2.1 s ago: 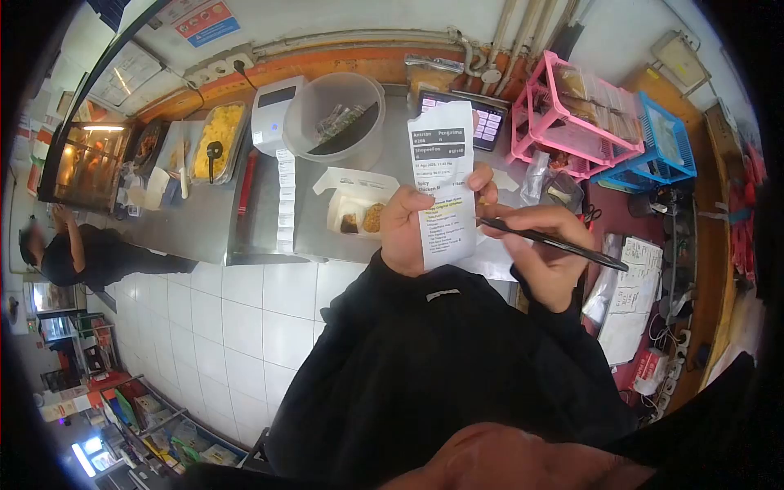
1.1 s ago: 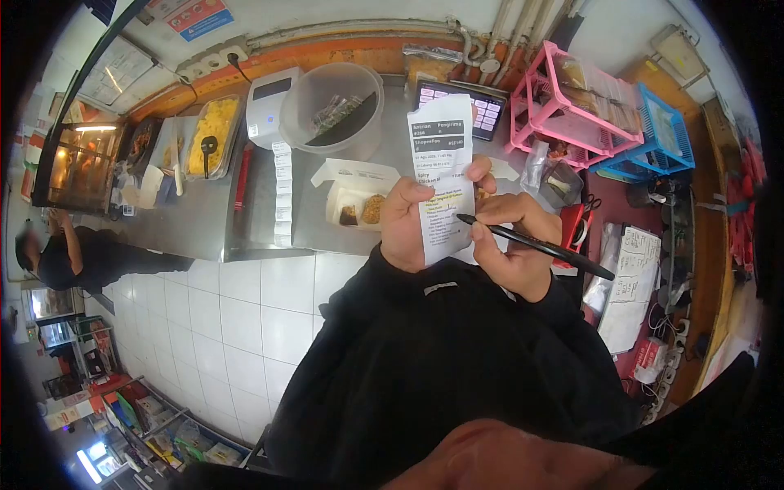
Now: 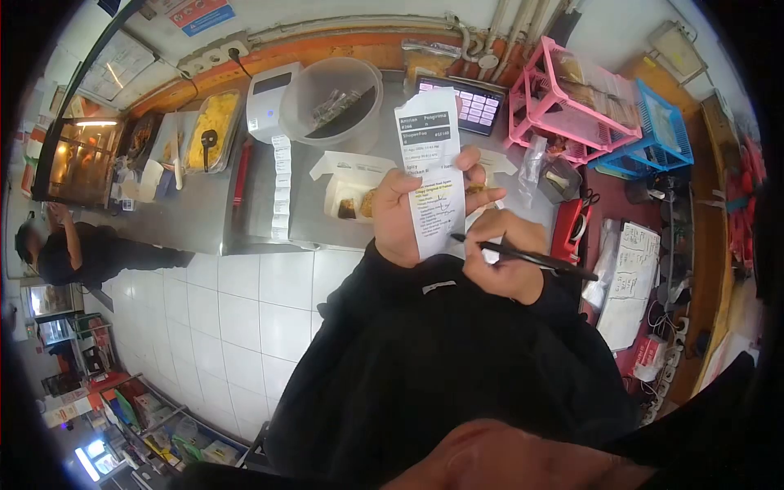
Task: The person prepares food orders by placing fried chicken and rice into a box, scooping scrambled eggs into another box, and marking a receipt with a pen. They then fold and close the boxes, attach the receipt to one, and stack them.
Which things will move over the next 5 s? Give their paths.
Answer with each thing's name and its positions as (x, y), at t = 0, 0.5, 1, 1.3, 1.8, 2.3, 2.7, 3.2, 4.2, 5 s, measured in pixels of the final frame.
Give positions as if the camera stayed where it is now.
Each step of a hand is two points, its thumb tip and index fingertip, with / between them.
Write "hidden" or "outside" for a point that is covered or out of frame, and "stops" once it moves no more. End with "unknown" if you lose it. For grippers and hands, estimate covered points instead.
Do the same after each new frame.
printed paper receipt: (432, 173) (471, 174) (507, 178) (516, 184) (476, 184) (444, 177) (393, 171) (275, 175) (346, 152) (389, 171)
black pen: (524, 255) (581, 238) (589, 203) (597, 208) (608, 213) (594, 214) (594, 210) hidden hidden hidden
white and red takeaway box: (353, 191) (353, 191) (353, 191) (353, 191) (353, 191) (353, 191) (353, 191) (353, 191) (347, 190) (330, 206)
left hand: (414, 180)/(462, 139) (462, 182)/(507, 144) (512, 183)/(538, 132) (524, 192)/(541, 134) (476, 191)/(504, 133) (438, 184)/(474, 128) (371, 179)/(386, 119) (268, 185)/(266, 143) (322, 164)/(321, 148) (289, 190)/(305, 192)
right hand: (474, 238)/(484, 232) (534, 219)/(541, 216) (589, 204)/(590, 205) (595, 199)/(596, 202) (605, 205)/(603, 206) (593, 202)/(593, 210) (589, 201)/(591, 210) (578, 196)/(581, 196) (339, 177)/(344, 150) (395, 124)/(399, 117)

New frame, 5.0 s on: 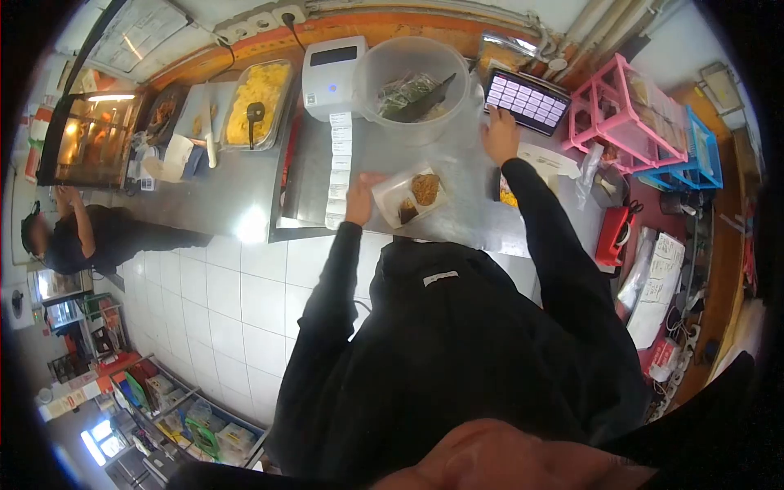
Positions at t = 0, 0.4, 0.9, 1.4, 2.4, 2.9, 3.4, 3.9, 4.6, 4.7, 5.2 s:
white and red takeaway box: (409, 196) (414, 197) (428, 205) (426, 209) (438, 214) (455, 218) (471, 222) (511, 200) (497, 224) (482, 217) (424, 208)
left hand: (369, 176)/(382, 178) (400, 212)/(391, 200) (399, 210)/(395, 205) (415, 208)/(407, 180) (429, 237)/(441, 186) (450, 242)/(453, 189) (471, 244)/(467, 196) (509, 234)/(492, 183) (506, 241)/(509, 221) (485, 230)/(480, 204) (423, 212)/(413, 184)
right hand: (487, 118)/(491, 112) (432, 192)/(433, 172) (460, 194)/(455, 198) (441, 208)/(449, 175) (448, 231)/(453, 192) (626, 245)/(621, 247) (612, 270)/(613, 275) (573, 247)/(571, 246) (519, 218)/(522, 225) (516, 211)/(519, 205) (434, 184)/(444, 171)

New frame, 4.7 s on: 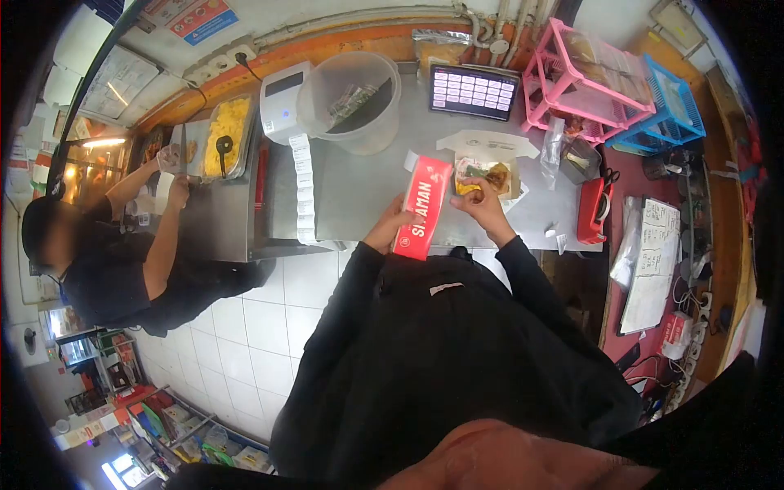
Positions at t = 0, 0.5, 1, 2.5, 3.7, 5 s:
printed paper receipt: (412, 160) (428, 167) (362, 154) (390, 201) (383, 197) (389, 198)
white and red takeaway box: (421, 207) (378, 209) (330, 202) (379, 206) (374, 207) (370, 208)
left hand: (419, 217)/(420, 195) (379, 214)/(366, 189) (358, 183)/(375, 177) (394, 220)/(378, 189) (391, 225)/(371, 185) (300, 233)/(308, 239)
right hand: (456, 195)/(461, 190) (390, 187)/(401, 173) (409, 172)/(375, 156) (610, 219)/(606, 224) (378, 211)/(387, 195) (306, 225)/(313, 209)

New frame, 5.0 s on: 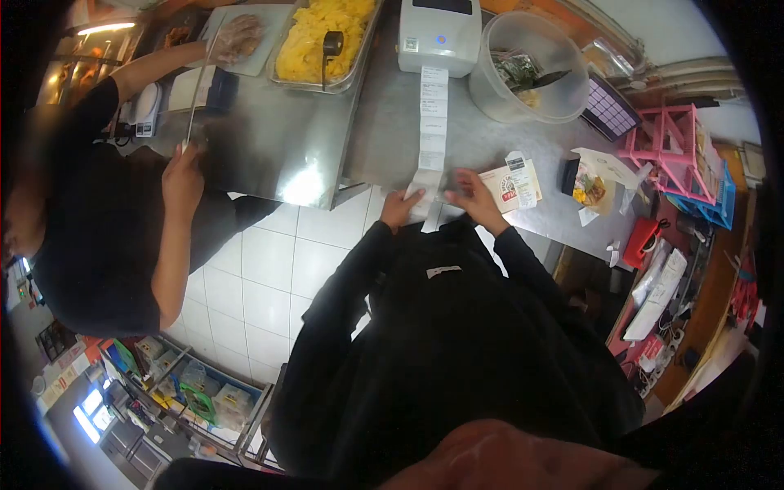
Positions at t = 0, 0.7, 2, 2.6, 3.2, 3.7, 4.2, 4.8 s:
long strip of printed labels: (431, 147) (448, 134) (446, 142) (448, 158) (422, 135) stops
white label sticker: hidden hidden (446, 198) (436, 180) (519, 224) (522, 231) (517, 219) (504, 209)
left hand: (421, 192)/(420, 197) (420, 103)/(446, 88) (440, 207)/(446, 192) (424, 171)/(430, 165) (514, 226)/(520, 211) (516, 241)/(533, 240) (502, 218)/(508, 176) (500, 208)/(504, 172)
right hand: (451, 192)/(458, 173) (451, 188)/(447, 168) (445, 214)/(441, 201) (493, 243)/(492, 230) (528, 224)/(518, 223) (533, 227)/(524, 226) (521, 218)/(518, 220) (506, 204)/(504, 216)

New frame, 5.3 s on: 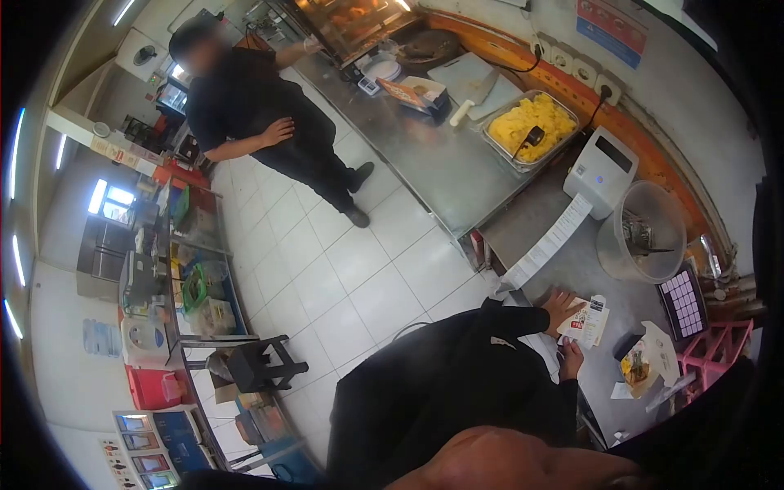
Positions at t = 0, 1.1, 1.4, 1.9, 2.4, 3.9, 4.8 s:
white label sticker: hidden hidden hidden hidden hidden (560, 252) (529, 281)
left hand: (561, 337)/(584, 302) (555, 335)/(585, 303) (555, 336)/(585, 302) (565, 338)/(585, 300) (570, 337)/(586, 301) (564, 229)/(572, 210) (538, 269)/(539, 268)
right hand: (565, 339)/(565, 342) (568, 338)/(567, 343) (567, 339)/(569, 341) (576, 347)/(573, 349) (576, 368)/(568, 370) (553, 272)/(559, 259) (537, 283)/(538, 274)

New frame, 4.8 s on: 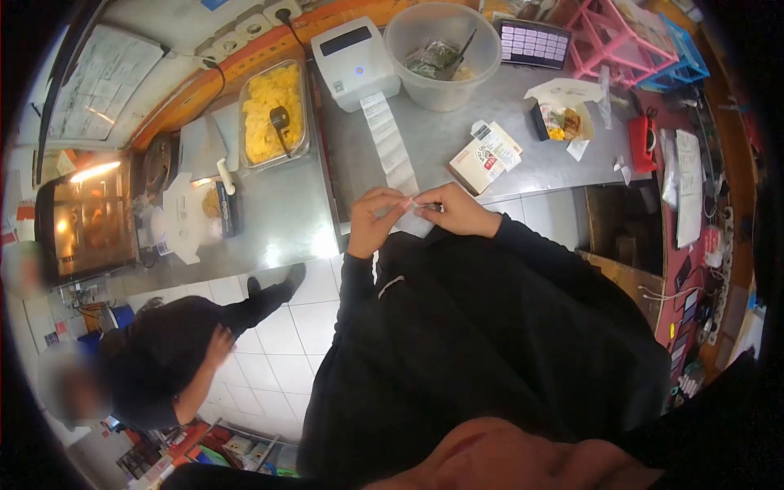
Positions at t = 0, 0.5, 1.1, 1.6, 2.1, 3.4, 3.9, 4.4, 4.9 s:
long strip of printed labels: (396, 165) (398, 158) (391, 151) (389, 142) (386, 162) stops
white label sticker: (414, 218) (418, 211) (401, 195) (403, 176) (474, 167) (469, 169) (469, 169) (469, 169) hidden
dark blue takeaway box with white interior: (207, 212) (207, 212) (207, 212) (207, 212) (207, 212) (207, 212) (205, 215) (220, 225) (256, 226)
left hand: (406, 205)/(406, 202) (409, 195)/(411, 195) (373, 184)/(376, 183) (411, 188)/(411, 187) (447, 176)/(446, 165) (331, 244)/(318, 241) (205, 237)/(209, 245) (237, 242)/(224, 253) (253, 257)/(246, 264)
right hand: (420, 213)/(412, 206) (427, 207)/(417, 197) (425, 205)/(415, 193) (418, 175)/(414, 185) (471, 165)/(488, 163) (466, 145)/(476, 115) (362, 192)/(359, 167) (343, 167)/(346, 147) (279, 123)/(279, 96)

